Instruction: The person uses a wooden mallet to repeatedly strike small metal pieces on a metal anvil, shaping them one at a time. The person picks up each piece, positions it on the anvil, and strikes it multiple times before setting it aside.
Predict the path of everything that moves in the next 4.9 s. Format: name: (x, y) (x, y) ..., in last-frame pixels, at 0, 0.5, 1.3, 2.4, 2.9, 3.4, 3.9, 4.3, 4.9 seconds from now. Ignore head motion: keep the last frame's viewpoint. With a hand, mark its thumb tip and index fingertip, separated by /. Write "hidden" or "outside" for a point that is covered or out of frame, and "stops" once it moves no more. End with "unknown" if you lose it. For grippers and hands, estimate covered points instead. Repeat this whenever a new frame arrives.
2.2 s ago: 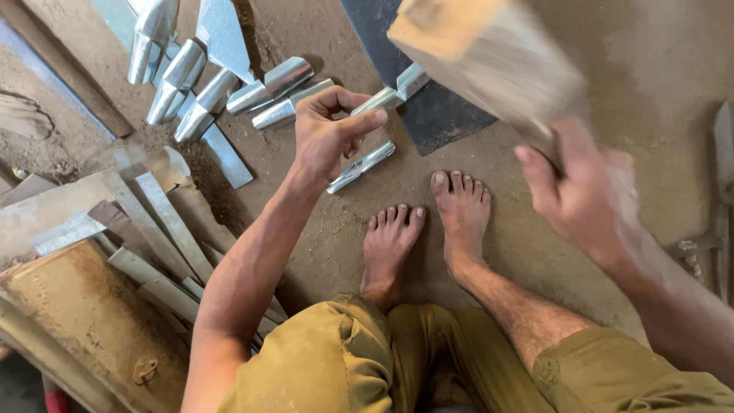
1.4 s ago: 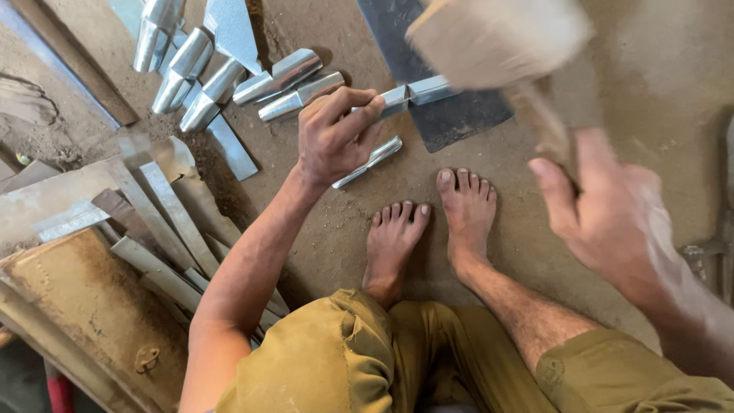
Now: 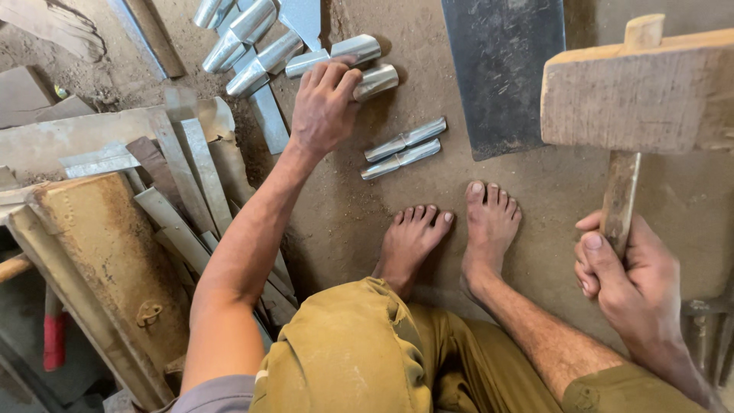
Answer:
wooden mallet: (638, 101) (688, 59) (661, 49) (547, 80) (548, 88) (575, 162) (639, 103) (516, 100) (572, 102)
notched shiny metal piece: (358, 85) (506, 65) (489, 86) (492, 81) (469, 80) (474, 78) (469, 111) (479, 99) (486, 100)
left hand: (350, 101)/(356, 76) (502, 94)/(494, 27) (457, 98)/(448, 96) (434, 86)/(444, 78) (416, 86)/(419, 82) (446, 93)/(440, 118) (430, 120)/(420, 145) (448, 105)/(434, 132) (447, 104)/(433, 131)
right hand: (589, 240)/(583, 233) (631, 212)/(635, 197) (634, 203)/(640, 189) (590, 174)/(614, 177) (572, 174)/(601, 173) (577, 175)/(607, 181) (603, 176)/(615, 167) (574, 188)/(599, 182) (587, 189)/(597, 187)

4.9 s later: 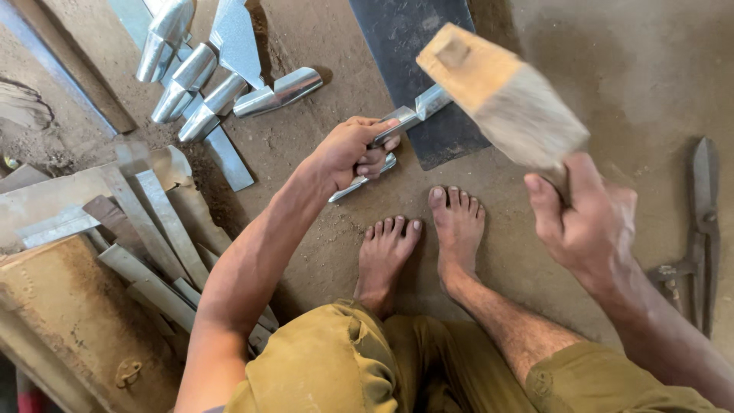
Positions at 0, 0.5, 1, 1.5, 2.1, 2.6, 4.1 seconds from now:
wooden mallet: (505, 101) (535, 91) (488, 65) (478, 71) (518, 59) (586, 59) (476, 99)
notched shiny metal piece: (416, 114) (419, 119) (404, 104) (399, 102) (398, 104) (427, 109) (408, 101)
left hand: (393, 119)/(384, 146) (385, 124)/(374, 132) (379, 107)/(361, 121) (376, 105)/(357, 122) (370, 109)/(356, 119) (385, 117)/(420, 78) (375, 118)/(388, 99)
right hand: (533, 179)/(544, 175) (557, 197)/(588, 202) (531, 171)/(548, 167) (529, 165)/(546, 169) (543, 162)/(561, 166) (571, 175)/(570, 179) (522, 171)/(542, 175)

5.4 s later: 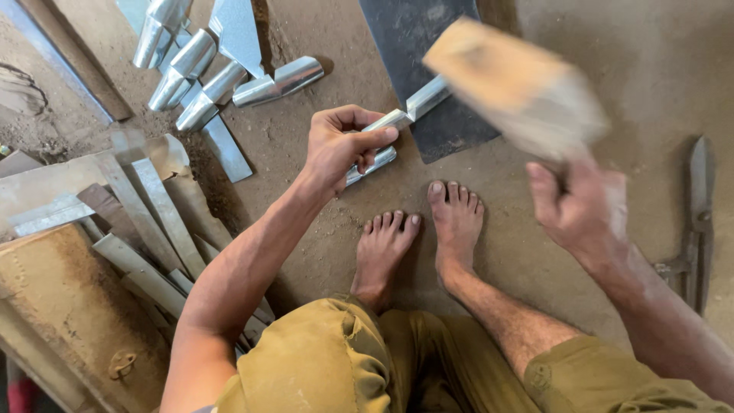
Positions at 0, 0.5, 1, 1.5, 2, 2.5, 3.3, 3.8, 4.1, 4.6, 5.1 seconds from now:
wooden mallet: (516, 89) (505, 91) (483, 105) (472, 72) (564, 44) (483, 35) (510, 60) (467, 83) (549, 77) (559, 73) (600, 57)
notched shiny metal piece: (407, 116) (405, 115) (411, 110) (411, 99) (413, 86) (413, 89) (382, 105) (380, 111) (335, 148) (320, 140) (320, 140)
notched shiny metal piece: (276, 83) (276, 83) (276, 83) (276, 83) (276, 83) (276, 83) (276, 83) (276, 83) (276, 83) (277, 84) (429, 69)
left hand: (392, 130)/(389, 124) (390, 132)/(386, 125) (395, 122)/(392, 116) (384, 116)/(388, 98) (382, 105)/(383, 89) (378, 105)/(377, 89) (375, 125)/(367, 111) (383, 133)/(373, 117) (340, 160)/(330, 142) (289, 88)/(278, 66) (439, 99)/(415, 27)
right hand: (539, 170)/(556, 165) (524, 166)/(542, 167) (517, 175)/(537, 178) (529, 182)/(555, 181) (550, 141)/(565, 151) (523, 150)/(543, 158) (526, 163)/(544, 163) (513, 173)/(538, 180) (539, 203)/(534, 220) (550, 196)/(540, 215) (570, 194)/(567, 203)

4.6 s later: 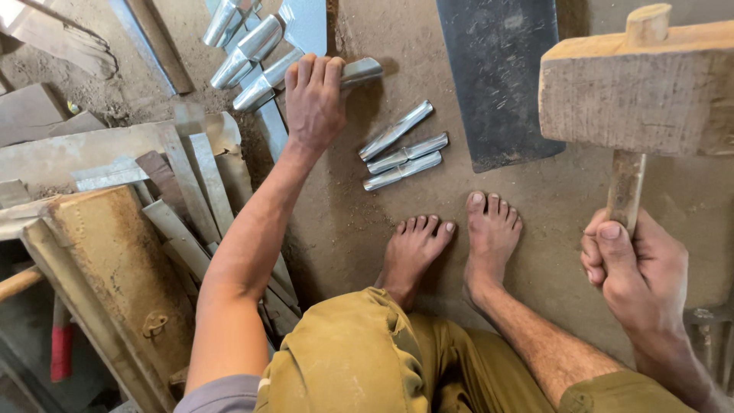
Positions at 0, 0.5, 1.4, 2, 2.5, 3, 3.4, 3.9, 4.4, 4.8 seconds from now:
wooden mallet: (637, 98) (690, 86) (593, 77) (621, 85) (557, 76) (591, 81) (536, 116) (602, 163) (593, 78) (611, 130)
notched shiny metal piece: (337, 76) (504, 78) (480, 102) (481, 106) (465, 103) (477, 99) (459, 103) (466, 100) (462, 118) (475, 108)
left hand: (345, 81)/(339, 59) (502, 109)/(493, 34) (468, 112)/(449, 94) (443, 112)/(436, 113) (425, 107)/(422, 107) (430, 105)/(431, 102) (422, 106)/(414, 111) (440, 106)/(430, 129) (436, 126)/(421, 151) (447, 112)/(432, 136)
right hand: (608, 222)/(591, 240) (636, 223)/(626, 232) (597, 205)/(610, 204) (625, 199)/(632, 170) (591, 187)/(603, 193) (601, 181)/(610, 186) (569, 191)/(594, 190) (599, 207)/(609, 204) (594, 192)/(608, 201) (591, 203)/(586, 208)

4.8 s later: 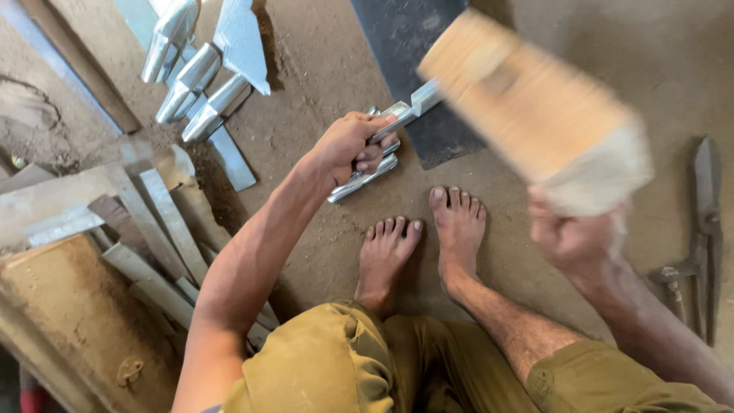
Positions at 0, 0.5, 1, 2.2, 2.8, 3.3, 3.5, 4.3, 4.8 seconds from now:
wooden mallet: (537, 112) (547, 67) (498, 62) (454, 67) (561, 50) (477, 78) (479, 98) (529, 88) (556, 76)
left hand: (391, 115)/(380, 140) (382, 126)/(370, 150) (389, 112)/(376, 133) (386, 105)/(364, 125) (404, 132)/(410, 91) (380, 119)/(389, 102) (376, 122)/(386, 102) (375, 119)/(384, 100) (396, 125)/(393, 111)
right hand: (530, 183)/(530, 189) (544, 157)/(555, 169) (539, 180)/(558, 181) (526, 167)/(540, 166) (559, 178)/(557, 180) (530, 181)/(553, 186) (520, 174)/(543, 172) (533, 172)/(544, 165) (551, 180)/(556, 179)

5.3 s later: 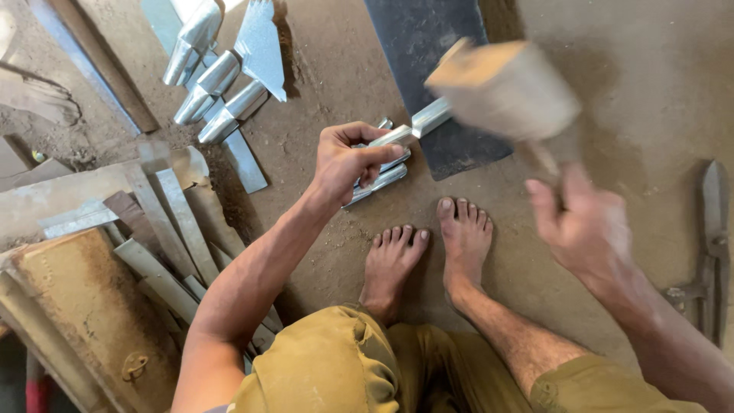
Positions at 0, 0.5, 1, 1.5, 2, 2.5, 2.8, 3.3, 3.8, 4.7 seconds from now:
wooden mallet: (505, 92) (459, 118) (504, 111) (527, 96) (471, 92) (520, 76) (556, 71) (549, 92) (578, 86) (526, 78)
notched shiny metal piece: (412, 130) (415, 122) (415, 129) (424, 128) (424, 114) (400, 121) (351, 133) (327, 152) stops
notched shiny metal piece: (233, 112) (233, 112) (233, 112) (233, 112) (233, 112) (233, 112) (233, 112) (240, 106) (237, 99) (423, 87)
left hand: (398, 150)/(394, 137) (404, 137)/(402, 130) (398, 147)/(393, 138) (402, 151)/(402, 131) (398, 133)/(398, 117) (386, 136)/(382, 122) (342, 155)/(332, 141) (258, 116)/(238, 88) (252, 114)/(227, 99) (404, 106)/(404, 103)
right hand: (540, 188)/(562, 190) (520, 197)/(538, 197) (533, 195)/(554, 199) (546, 214)/(569, 204) (530, 188)/(549, 184) (528, 187)/(542, 184) (534, 205)/(540, 199) (536, 215)/(531, 209) (560, 211)/(551, 205) (543, 189)/(559, 170)

